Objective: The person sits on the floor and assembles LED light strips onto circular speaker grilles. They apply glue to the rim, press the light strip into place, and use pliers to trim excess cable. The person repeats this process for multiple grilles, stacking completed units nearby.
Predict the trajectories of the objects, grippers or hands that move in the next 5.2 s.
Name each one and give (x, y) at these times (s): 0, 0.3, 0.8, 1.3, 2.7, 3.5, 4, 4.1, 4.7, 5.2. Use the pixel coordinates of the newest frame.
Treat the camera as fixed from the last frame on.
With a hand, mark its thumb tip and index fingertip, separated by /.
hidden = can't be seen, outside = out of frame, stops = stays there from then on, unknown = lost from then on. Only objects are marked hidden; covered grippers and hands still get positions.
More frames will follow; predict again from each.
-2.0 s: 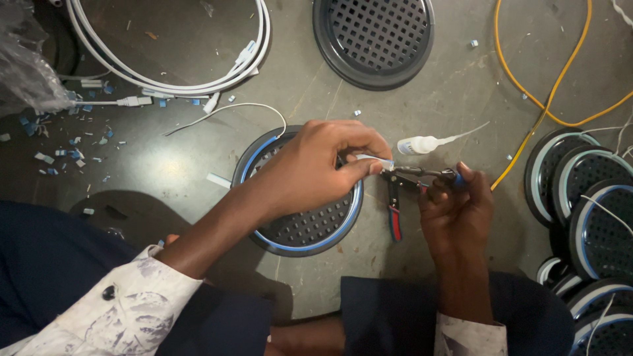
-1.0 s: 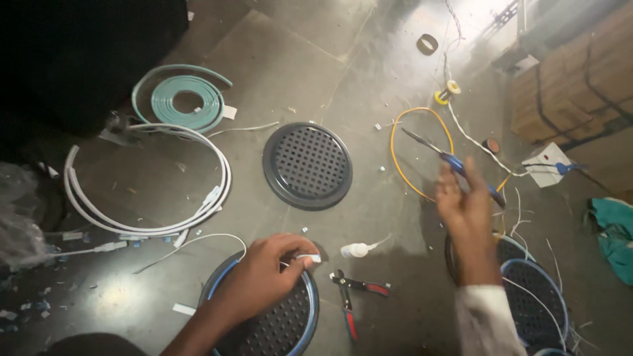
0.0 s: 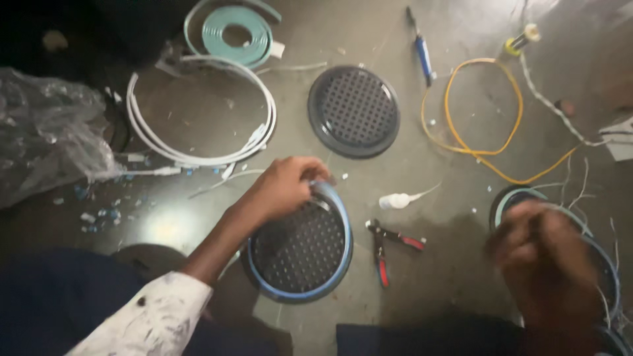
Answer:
black speaker grille with blue LED rim: (299, 242) (303, 257) (311, 259) (308, 261) (302, 264) (304, 262) (299, 267) (297, 267) (295, 267) (291, 269)
white glue bottle: (397, 201) (397, 201) (397, 201) (397, 201) (397, 201) (397, 201) (397, 201) (397, 201) (397, 201) (390, 220)
left hand: (320, 185)/(327, 177) (288, 187)/(304, 180) (291, 197)/(301, 195) (292, 197)/(304, 193) (285, 198)/(312, 196) (287, 203)/(308, 198) (290, 204)/(308, 206) (291, 206)/(307, 208) (286, 210)/(306, 208) (285, 209)/(307, 209)
right hand: (521, 233)/(505, 220) (369, 242)/(358, 247) (354, 241)/(349, 218) (350, 238)/(343, 217) (347, 236)/(342, 219) (343, 236)/(339, 218) (341, 242)/(334, 222) (342, 244)/(335, 222) (373, 247)/(380, 247) (383, 220)/(394, 211)

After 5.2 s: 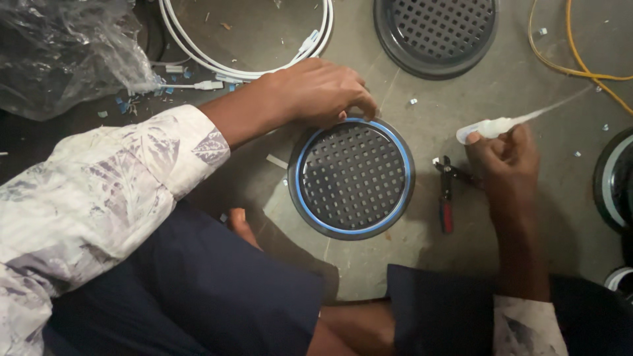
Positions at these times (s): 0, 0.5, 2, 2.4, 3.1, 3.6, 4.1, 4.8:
white glue bottle: (485, 130) (450, 153) (425, 152) (449, 159) (445, 159) (511, 134) (494, 139) (492, 135)
right hand: (470, 133)/(486, 123) (448, 160)/(458, 139) (437, 157)/(437, 136) (449, 162)/(459, 145) (444, 162)/(452, 143) (509, 144)/(526, 132) (480, 143)/(506, 133) (525, 152)/(529, 162)

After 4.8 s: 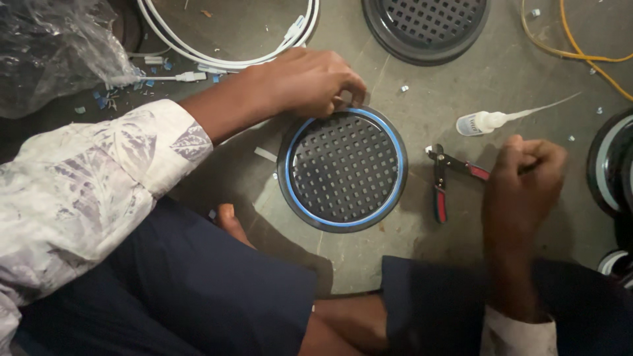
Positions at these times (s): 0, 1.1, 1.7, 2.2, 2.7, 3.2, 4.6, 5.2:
black speaker grille with blue LED rim: (342, 169) (341, 167) (340, 169) (340, 170) (338, 170) (338, 170) (413, 183) outside
left hand: (333, 106)/(357, 103) (334, 110)/(353, 103) (344, 118)/(382, 115) (340, 139)/(380, 115) (341, 136)/(380, 117) (317, 60)/(317, 52) (273, 91)/(258, 87) outside/(479, 342)
right hand: (514, 138)/(519, 148) (397, 141)/(398, 127) (398, 140)/(394, 125) (398, 142)/(395, 126) (396, 144)/(393, 127) (397, 142)/(396, 124) (434, 196)/(488, 145) outside

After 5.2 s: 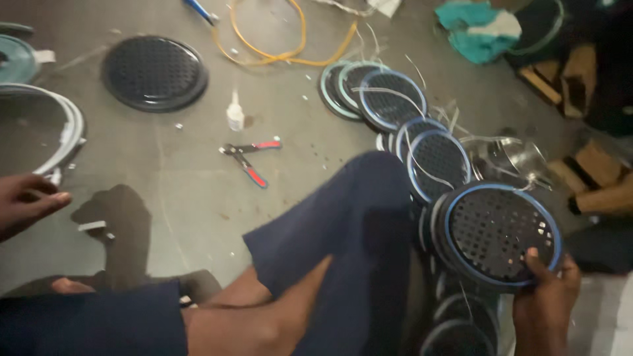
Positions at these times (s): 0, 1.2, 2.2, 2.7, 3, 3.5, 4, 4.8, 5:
black speaker grille with blue LED rim: (500, 235) (440, 215) hidden hidden hidden hidden hidden hidden hidden
red-handled pliers: (246, 156) (246, 156) (253, 159) (260, 166) (256, 162) (243, 159) (179, 158) stops
black speaker grille: (154, 72) (154, 72) (154, 72) (81, 36) (90, 34) outside (31, 202) (78, 206) (82, 209)
left hand: (251, 251)/(272, 243) outside (23, 116)/outside (147, 61)/(75, 13) (148, 60)/(57, 16) outside (64, 139)/(43, 168) (86, 156)/(65, 154) (80, 150)/(73, 145)
right hand: (531, 249)/(546, 238) (415, 210)/(421, 200) (221, 164)/(211, 150) (211, 172)/(227, 154) (208, 169)/(227, 156) (202, 165)/(220, 156) (176, 164)/(169, 152) (151, 146)/(151, 142) (206, 141)/(215, 138)

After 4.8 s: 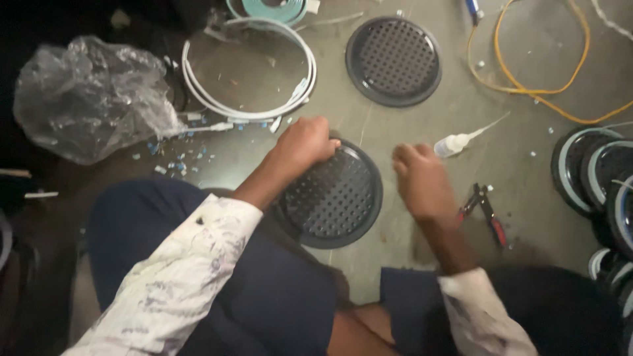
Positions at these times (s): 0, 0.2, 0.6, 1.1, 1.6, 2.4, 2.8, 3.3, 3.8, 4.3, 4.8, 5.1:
black speaker grille: (328, 193) (332, 198) (340, 200) (336, 198) (338, 196) (345, 206) (345, 206) (345, 206) (345, 206) (355, 197) (359, 197) (362, 205)
white and blue LED strip with wire: (249, 115) (249, 115) (249, 115) (249, 115) (236, 122) (348, 214) (306, 267) (247, 231) (322, 238) (341, 242) (342, 257) (345, 267)
left hand: (336, 144)/(320, 135) (337, 139)/(332, 132) (324, 122)/(328, 119) (245, 166)/(239, 157) (274, 114)/(277, 100) (341, 223)/(340, 214) (355, 164)/(351, 177) (165, 17)/(203, 22) (321, 131)/(328, 129) (337, 142)/(341, 131) (330, 183)/(321, 148) (318, 174)/(317, 161)
right hand: (399, 163)/(398, 158) (459, 184)/(466, 182) (379, 221)/(391, 198) (322, 252)/(327, 193) (323, 252)/(331, 190) (405, 180)/(386, 174) (349, 210)/(340, 202) (289, 263)/(277, 247) (333, 248)/(335, 237) (368, 212)/(393, 192) (372, 200)/(403, 179) (383, 180)/(392, 176)

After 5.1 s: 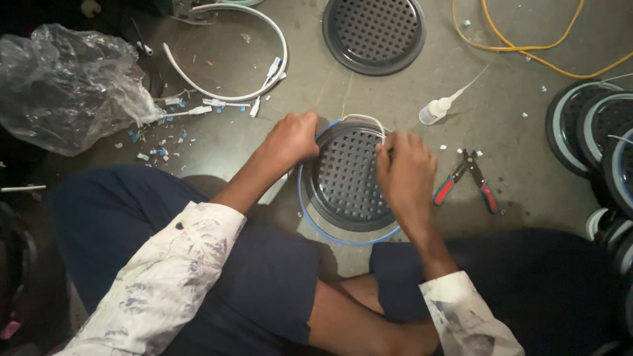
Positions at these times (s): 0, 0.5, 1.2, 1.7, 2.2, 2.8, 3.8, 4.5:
white glue bottle: (435, 110) (435, 110) (435, 110) (435, 110) (435, 125) (420, 139) (387, 143) (382, 140)
black speaker grille: (353, 176) (364, 172) (366, 176) (361, 174) (341, 178) (332, 175) (329, 177) (327, 176)
white and blue LED strip with wire: (338, 241) (348, 228) (344, 232) (352, 236) (346, 243) stops
left hand: (310, 144)/(308, 130) (333, 129)/(345, 117) (335, 141)/(336, 122) (332, 129)/(332, 118) (325, 132)/(339, 122) stops
right hand: (379, 148)/(389, 144) (431, 145)/(443, 130) (360, 180)/(396, 138) (411, 151)/(438, 141) (426, 129)/(433, 116) (434, 150)/(438, 131) (410, 149)/(415, 133) (409, 147)/(411, 132)

